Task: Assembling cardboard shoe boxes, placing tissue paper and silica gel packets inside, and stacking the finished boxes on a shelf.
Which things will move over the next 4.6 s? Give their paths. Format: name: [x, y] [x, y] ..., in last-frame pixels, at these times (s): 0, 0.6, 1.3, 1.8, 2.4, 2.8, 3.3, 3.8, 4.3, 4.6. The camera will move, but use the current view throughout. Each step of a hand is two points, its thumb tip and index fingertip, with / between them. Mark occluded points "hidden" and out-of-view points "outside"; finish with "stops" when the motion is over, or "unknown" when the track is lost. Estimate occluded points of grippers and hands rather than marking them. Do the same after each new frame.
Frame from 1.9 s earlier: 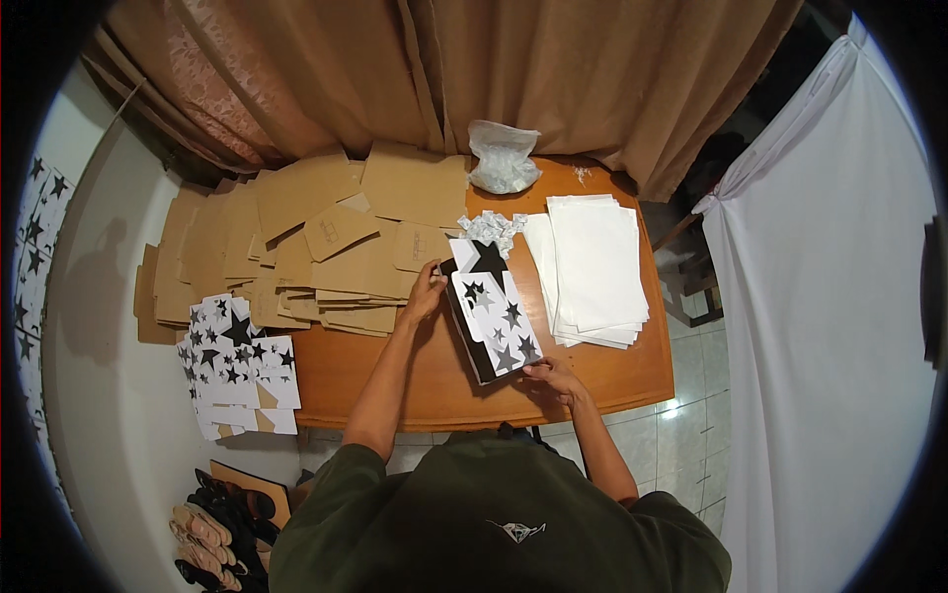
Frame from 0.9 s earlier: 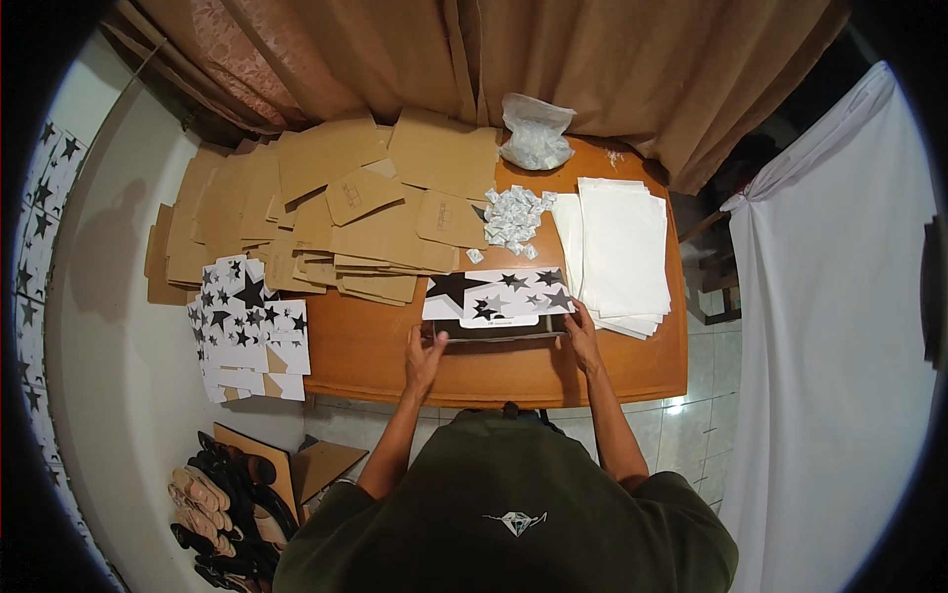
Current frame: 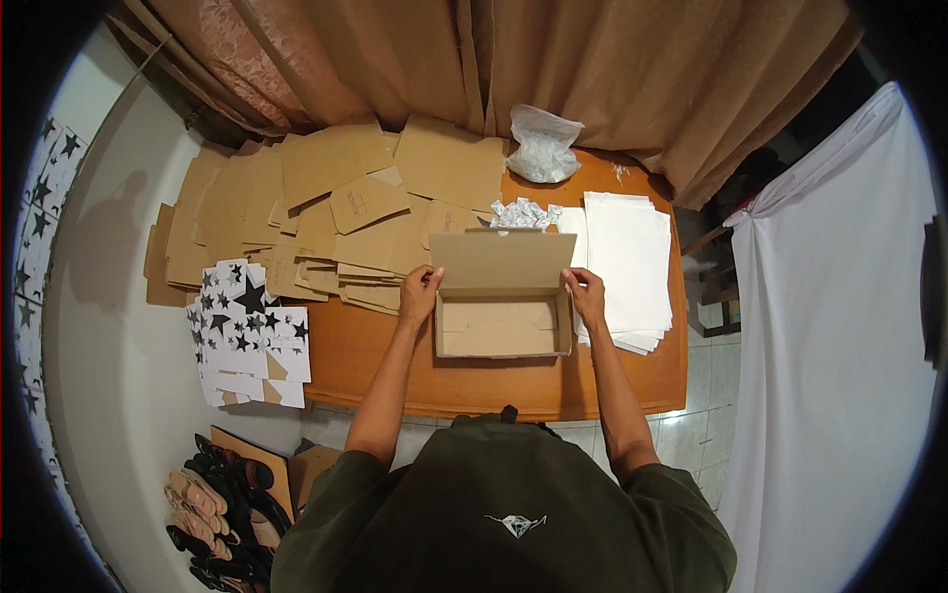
star-patterned shoe box: [502, 314] [502, 321] [502, 328] [501, 323] [463, 331] [461, 323] stops
left hand: [443, 269]/[436, 276] [422, 303]/[423, 298] [454, 362]/[445, 333] [447, 355]/[439, 326] [414, 358]/[410, 333] [420, 361]/[410, 333] [509, 349]/[492, 307] [609, 333]/[597, 299] [606, 323]/[604, 304] [600, 309]/[608, 301]
right hand: [564, 271]/[565, 273] [577, 303]/[573, 296] [550, 356]/[562, 322] [546, 353]/[566, 316] [512, 360]/[532, 319] [513, 359]/[537, 317] [566, 360]/[595, 323] [620, 347]/[637, 315] [619, 325]/[621, 305] [625, 321]/[627, 305]

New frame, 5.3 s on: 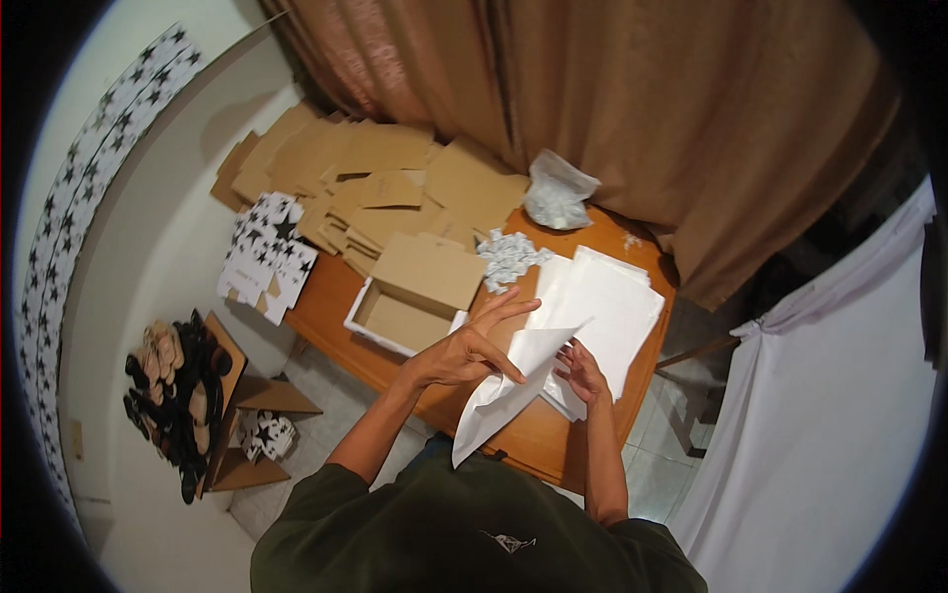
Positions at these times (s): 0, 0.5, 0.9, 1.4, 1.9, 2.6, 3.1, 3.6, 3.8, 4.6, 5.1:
star-patterned shoe box: [409, 308] [409, 308] [409, 308] [409, 308] [409, 308] [409, 308] [409, 308] [421, 314] [424, 319] [416, 315] [416, 315]
white tissue paper sheet: [511, 382] [434, 375] [408, 365] [421, 323] [411, 320] [425, 336] [428, 340] [429, 344] [429, 348] [420, 339] [420, 339]
left hand: [496, 370]/[521, 376] [338, 328]/[383, 333] [335, 356]/[350, 345] [367, 310]/[367, 302] [387, 327]/[392, 311] [406, 343]/[420, 320] [398, 345]/[418, 321] [406, 348]/[419, 322] [409, 351]/[416, 324] [493, 293]/[497, 288] [505, 308]/[511, 301]
right hand: [574, 347]/[566, 338] [508, 359]/[515, 350] [482, 366]/[496, 359] [491, 337]/[501, 331] [443, 346]/[441, 324] [445, 338]/[443, 322] [453, 344]/[447, 324] [450, 349]/[445, 328] [448, 353]/[451, 327] [506, 312]/[517, 307] [506, 311]/[517, 306]

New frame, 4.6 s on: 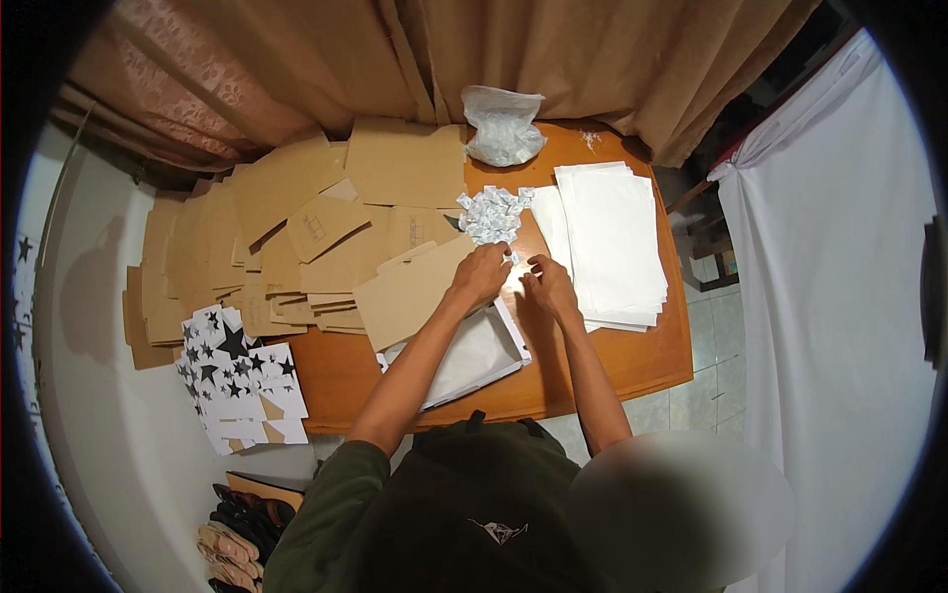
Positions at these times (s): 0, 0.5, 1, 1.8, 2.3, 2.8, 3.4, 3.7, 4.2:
small white silica gel packet: [523, 268] [519, 261] [532, 254] [471, 318] [420, 371] [420, 371] [420, 371] hidden hidden
left hand: [508, 265]/[504, 257] [510, 269]/[510, 259] [521, 259]/[519, 255] [430, 354]/[426, 339] [407, 283]/[395, 253] [413, 289]/[400, 257] [410, 301]/[397, 285] [427, 352]/[414, 330] [440, 376]/[436, 357]
right hand: [527, 275]/[531, 263] [514, 271]/[522, 260] [524, 265]/[526, 259] [461, 340]/[456, 329] [432, 268]/[424, 249] [433, 265]/[431, 243] [433, 281]/[437, 269] [448, 331]/[451, 315] [471, 364]/[466, 347]

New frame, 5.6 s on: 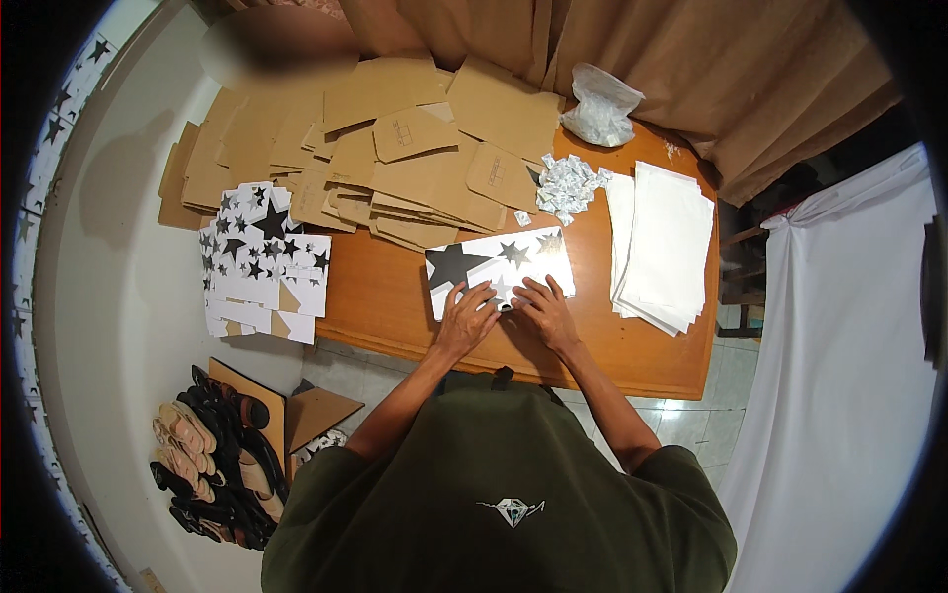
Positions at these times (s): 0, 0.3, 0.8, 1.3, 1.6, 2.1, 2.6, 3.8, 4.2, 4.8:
star-patterned shoe box: [499, 273] [498, 273] [498, 273] [500, 274] [500, 273] [499, 274] [498, 275] [498, 269] [484, 290] [364, 418]
left hand: [496, 317]/[492, 309] [496, 319]/[494, 306] [495, 313]/[493, 281] [489, 318]/[503, 270] [488, 314]/[502, 271] [492, 315]/[498, 273] [496, 319]/[499, 275] [485, 304]/[510, 278] [454, 323]/[441, 308] [411, 469]/[376, 467]
right hand: [519, 318]/[514, 301] [524, 317]/[515, 303] [520, 322]/[514, 314] [516, 322]/[512, 313] [516, 321]/[514, 312] [515, 319]/[514, 311] [517, 319]/[514, 311] [561, 243]/[548, 226] [540, 287]/[530, 270] [417, 410]/[398, 388]

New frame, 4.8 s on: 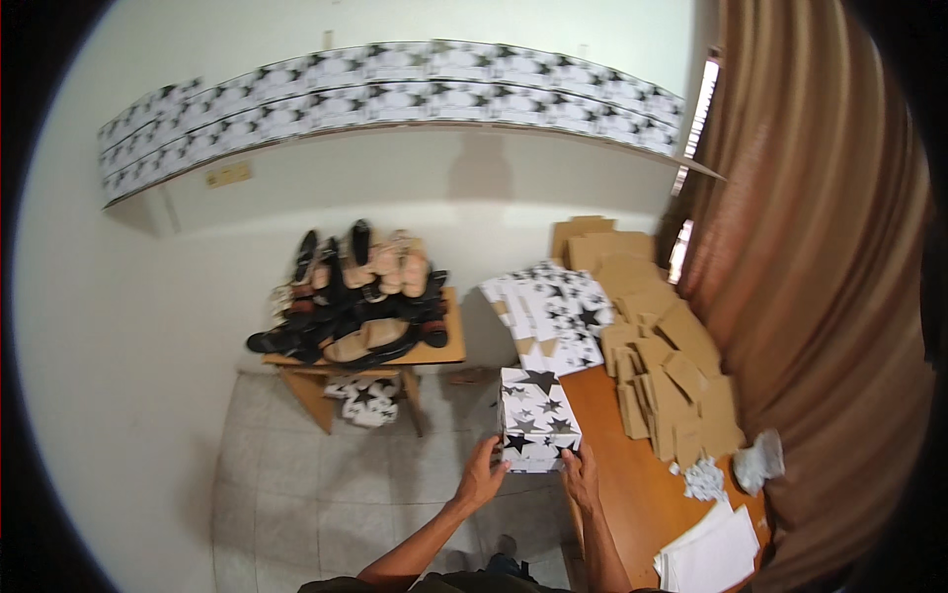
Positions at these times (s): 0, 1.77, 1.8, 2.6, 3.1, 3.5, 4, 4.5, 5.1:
star-patterned shoe box: [538, 420] [152, 224] [149, 216] [144, 109] [176, 78] [186, 76] stops
left hand: [509, 465]/[498, 438] [136, 295]/[120, 270] [131, 285]/[115, 260] [113, 142]/[108, 125] [148, 106]/[144, 92] [161, 98]/[157, 87] [167, 110]/[164, 100] [177, 122]/[173, 106] [160, 182]/[162, 157]
right hand: [564, 452]/[569, 435] [173, 270]/[189, 215] [168, 261]/[185, 205] [135, 129]/[143, 100] [166, 94]/[170, 75] [176, 92]/[183, 76] [182, 103]/[187, 86] [180, 117]/[187, 102] [186, 170]/[193, 145]

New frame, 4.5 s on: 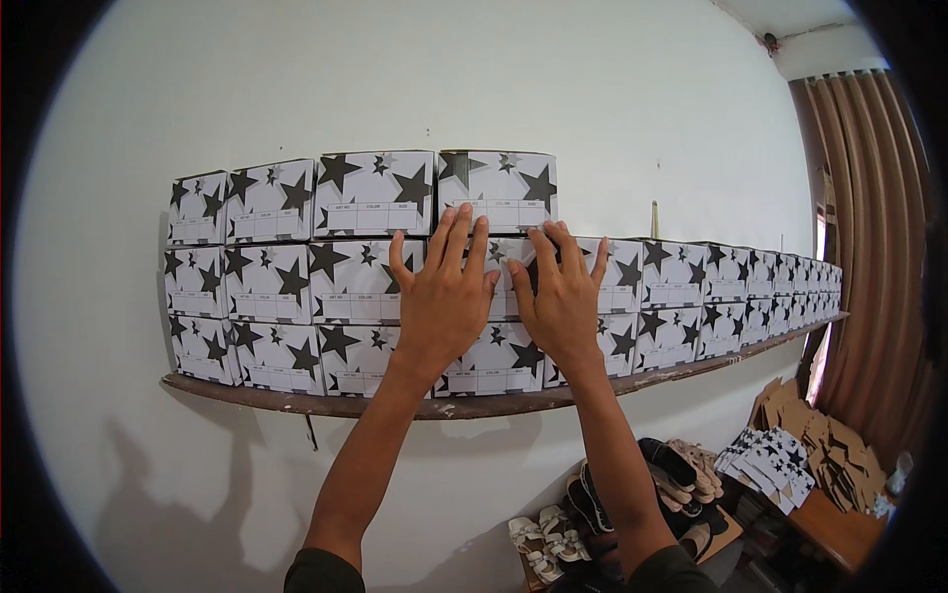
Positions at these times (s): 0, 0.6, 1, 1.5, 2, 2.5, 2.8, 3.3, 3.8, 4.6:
flat star-patterned box blank: [773, 466] [773, 466] [773, 466] [773, 466] [773, 466] [773, 466] [780, 476] [779, 475] [806, 437] [851, 420]
left hand: [493, 272]/[482, 224] [546, 436]/[533, 364] [725, 530]/[719, 495] [780, 559]/[780, 544] [791, 506]/[786, 499] [792, 487]/[786, 482] [787, 496]/[780, 490] [779, 507]/[781, 493] [802, 454]/[809, 441] [861, 419]/[856, 412]
right hand: [516, 264]/[537, 235] [625, 410]/[654, 357] [770, 523]/[785, 492] [823, 561]/[830, 547] [818, 513]/[822, 506] [809, 494]/[811, 492] [798, 499]/[800, 497] [799, 499]/[802, 493] [829, 432]/[828, 426] [842, 453]/[852, 441]

